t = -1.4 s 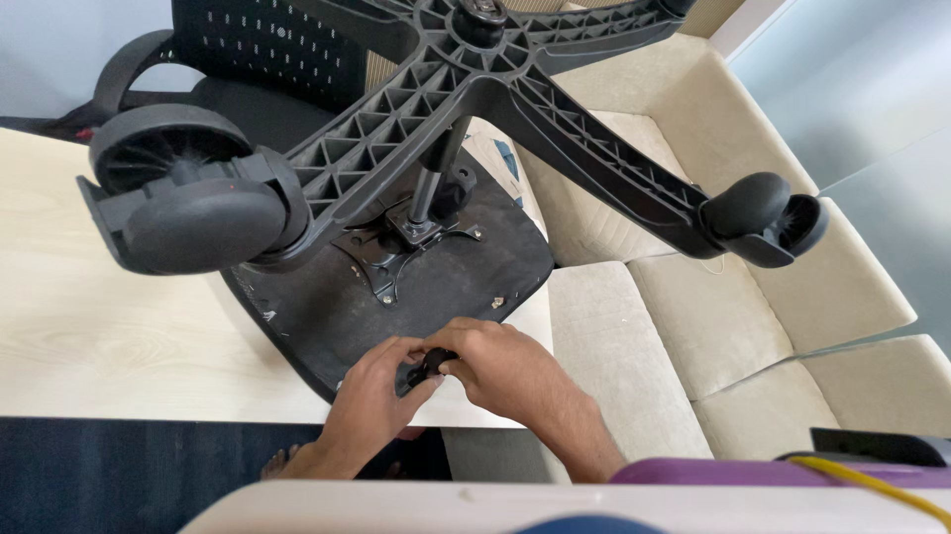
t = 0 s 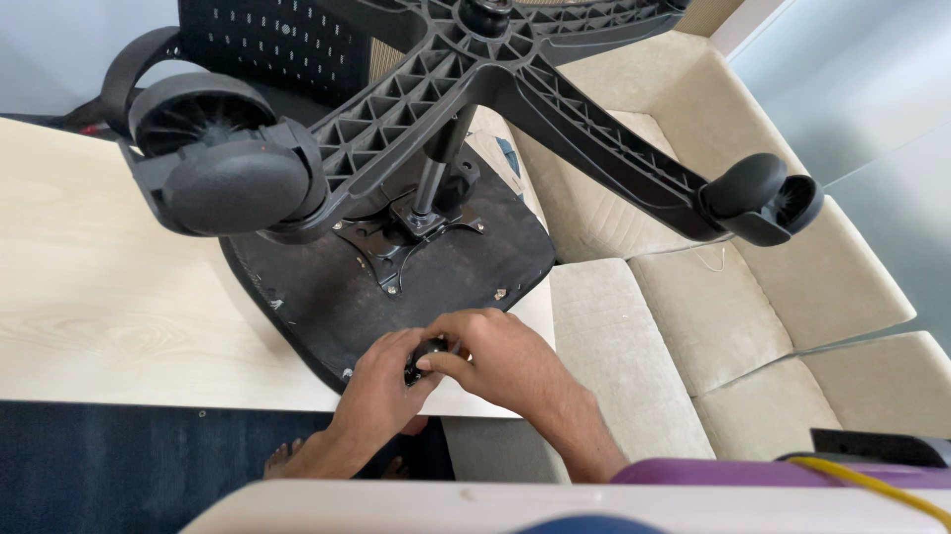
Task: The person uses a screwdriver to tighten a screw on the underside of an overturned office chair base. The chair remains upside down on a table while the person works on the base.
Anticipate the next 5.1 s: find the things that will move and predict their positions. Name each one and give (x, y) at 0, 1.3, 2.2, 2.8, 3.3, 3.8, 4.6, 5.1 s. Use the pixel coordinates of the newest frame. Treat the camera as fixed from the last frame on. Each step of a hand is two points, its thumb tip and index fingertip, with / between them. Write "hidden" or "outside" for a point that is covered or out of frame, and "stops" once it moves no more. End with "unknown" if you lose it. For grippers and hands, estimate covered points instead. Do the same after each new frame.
small black screwdriver tool: (425, 356) (426, 371) (431, 373) (420, 369) (426, 359) (419, 380) (436, 366) (434, 368)
left hand: (441, 371)/(432, 338) (440, 384)/(433, 377) (446, 385)/(438, 356) (438, 376)/(425, 367) (425, 380)/(416, 375) (405, 389)/(400, 393) (411, 388)/(405, 382) (403, 388)/(402, 385)
right hand: (428, 366)/(432, 344) (426, 357)/(463, 376) (455, 376)/(438, 361) (416, 347)/(458, 359) (428, 372)/(446, 352) (411, 367)/(466, 393) (456, 369)/(459, 344) (420, 378)/(438, 335)

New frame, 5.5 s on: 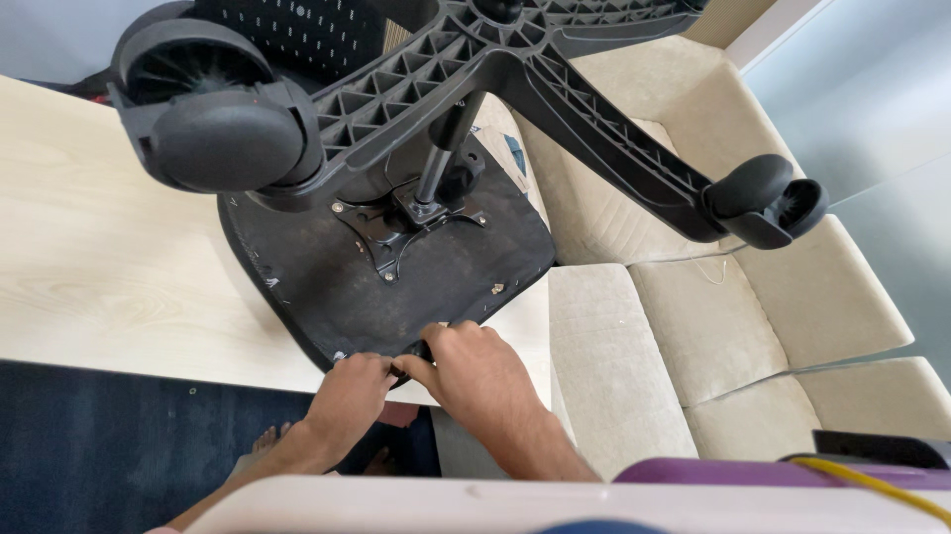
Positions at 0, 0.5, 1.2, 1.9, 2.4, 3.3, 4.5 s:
right hand: (401, 365)/(441, 363) (431, 378)/(425, 336) (413, 352)/(458, 373) (435, 365)/(448, 349) (404, 337)/(461, 366) (411, 344)/(467, 367) (446, 333)/(435, 318)

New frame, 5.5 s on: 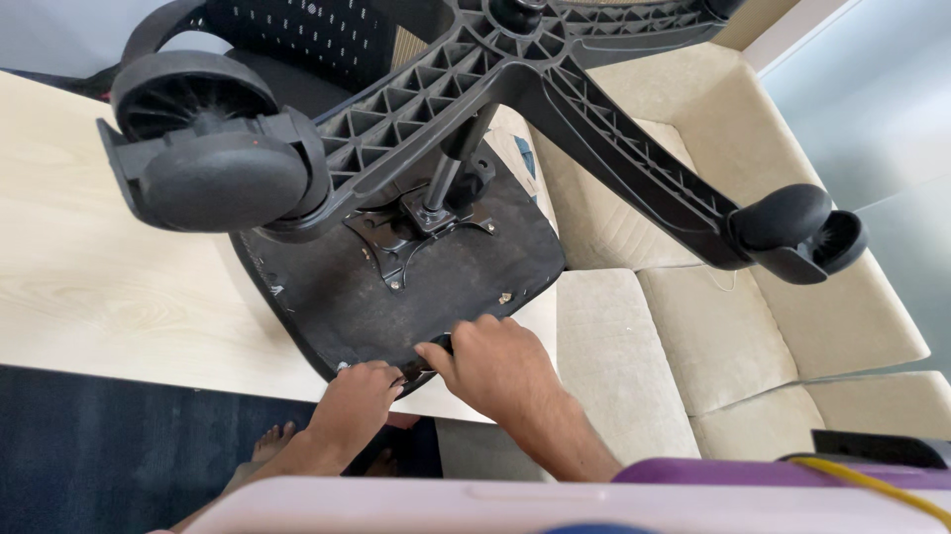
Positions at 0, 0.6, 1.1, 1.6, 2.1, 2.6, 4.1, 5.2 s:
left hand: (400, 382)/(395, 384) (400, 385)/(393, 385) (404, 389)/(391, 386) (398, 381)/(392, 380) (399, 383)/(393, 377) (399, 383)/(392, 379) (405, 383)/(394, 378) (431, 392)/(421, 350)
right hand: (424, 349)/(471, 363) (431, 378)/(431, 343) (409, 355)/(467, 375) (431, 373)/(441, 350) (413, 341)/(471, 370) (451, 365)/(432, 342) (428, 340)/(483, 354) (431, 350)/(454, 361)

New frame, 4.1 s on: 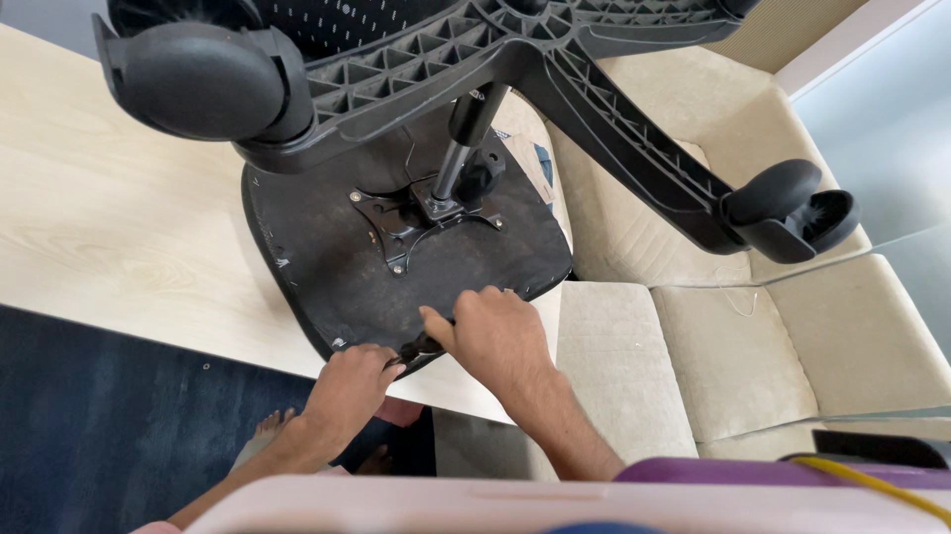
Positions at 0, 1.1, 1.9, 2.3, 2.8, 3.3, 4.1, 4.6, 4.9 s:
small black screwdriver tool: (418, 347) (412, 348) (405, 348) (398, 353) (395, 354) (406, 352) (395, 350) (404, 346) (403, 340)
left hand: (400, 366)/(390, 362) (423, 374)/(417, 333) (427, 366)/(417, 337) (419, 367)/(409, 338) (416, 367)/(409, 337) (418, 371)/(418, 346) (418, 361)/(407, 337) (411, 363)/(406, 354) (419, 365)/(398, 343)
right hand: (422, 317)/(476, 337) (423, 326)/(447, 342) (412, 347)/(443, 350) (407, 336)/(453, 357) (406, 346)/(443, 354) (443, 354)/(426, 332) (394, 336)/(442, 354) (440, 352)/(412, 334) (416, 352)/(418, 325)

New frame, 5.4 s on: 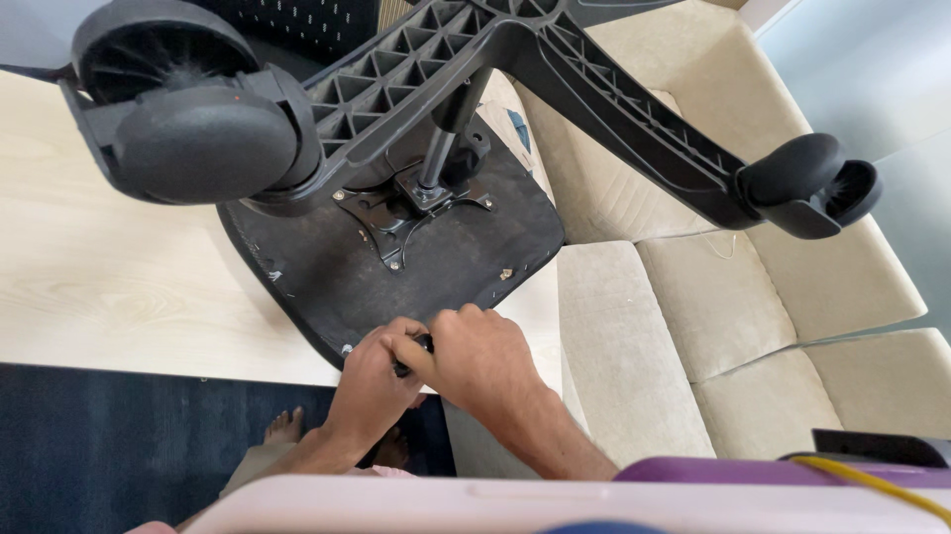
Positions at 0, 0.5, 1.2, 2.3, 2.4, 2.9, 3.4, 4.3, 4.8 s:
small black screwdriver tool: (415, 350) (431, 364) (436, 337) (437, 347) (438, 346) (434, 333) (424, 353) (418, 342) (423, 349)
left hand: (428, 358)/(422, 338) (437, 373)/(450, 355) (451, 342)/(448, 325) (462, 358)/(454, 335) (458, 361)/(452, 320) (443, 355)/(433, 322) (439, 368)/(440, 344) stops
right hand: (390, 346)/(444, 356) (440, 370)/(415, 353) (431, 339)/(465, 348) (450, 335)/(476, 344) (448, 338)/(474, 340) (432, 339)/(437, 301) (430, 347)/(426, 332) (425, 357)/(458, 341) (436, 336)/(465, 340)

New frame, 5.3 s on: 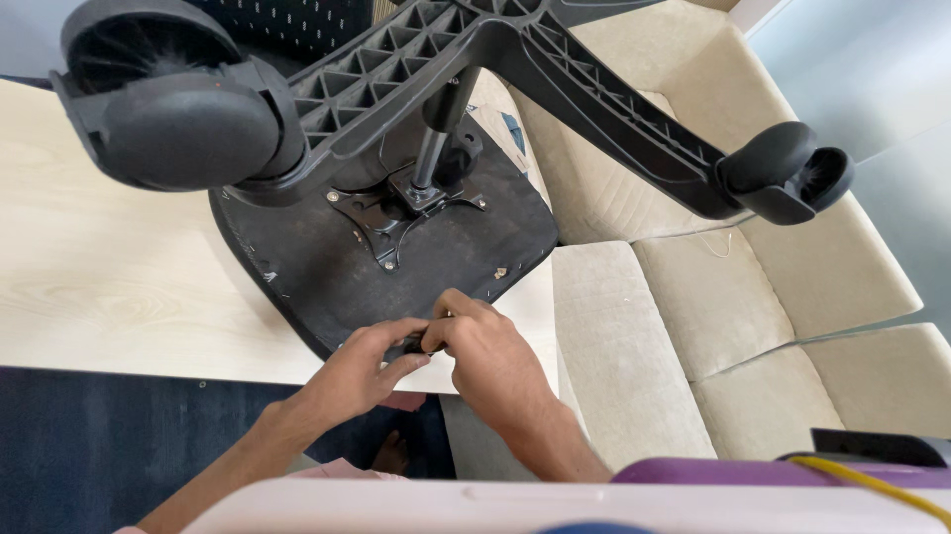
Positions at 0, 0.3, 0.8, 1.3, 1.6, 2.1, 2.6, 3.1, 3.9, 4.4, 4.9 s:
small black screwdriver tool: (413, 343) (421, 342) (421, 344) (418, 341) (422, 340) (415, 332) (422, 339) stops
left hand: (428, 363)/(438, 332) (442, 367)/(415, 336) (433, 370)/(431, 323) (428, 362)/(423, 337) (430, 361)/(421, 329) (428, 354)/(416, 321) (426, 367)/(430, 332) (443, 358)/(441, 310) (442, 364)/(447, 333) stops
right hand: (461, 346)/(430, 342) (421, 353)/(446, 338) (436, 348)/(431, 331) (435, 344)/(403, 317) (446, 341)/(416, 323) (406, 334)/(429, 304) (410, 347)/(412, 310) (419, 335)/(421, 313) (429, 339)/(425, 319) (427, 340)/(439, 323) (436, 340)/(425, 320)

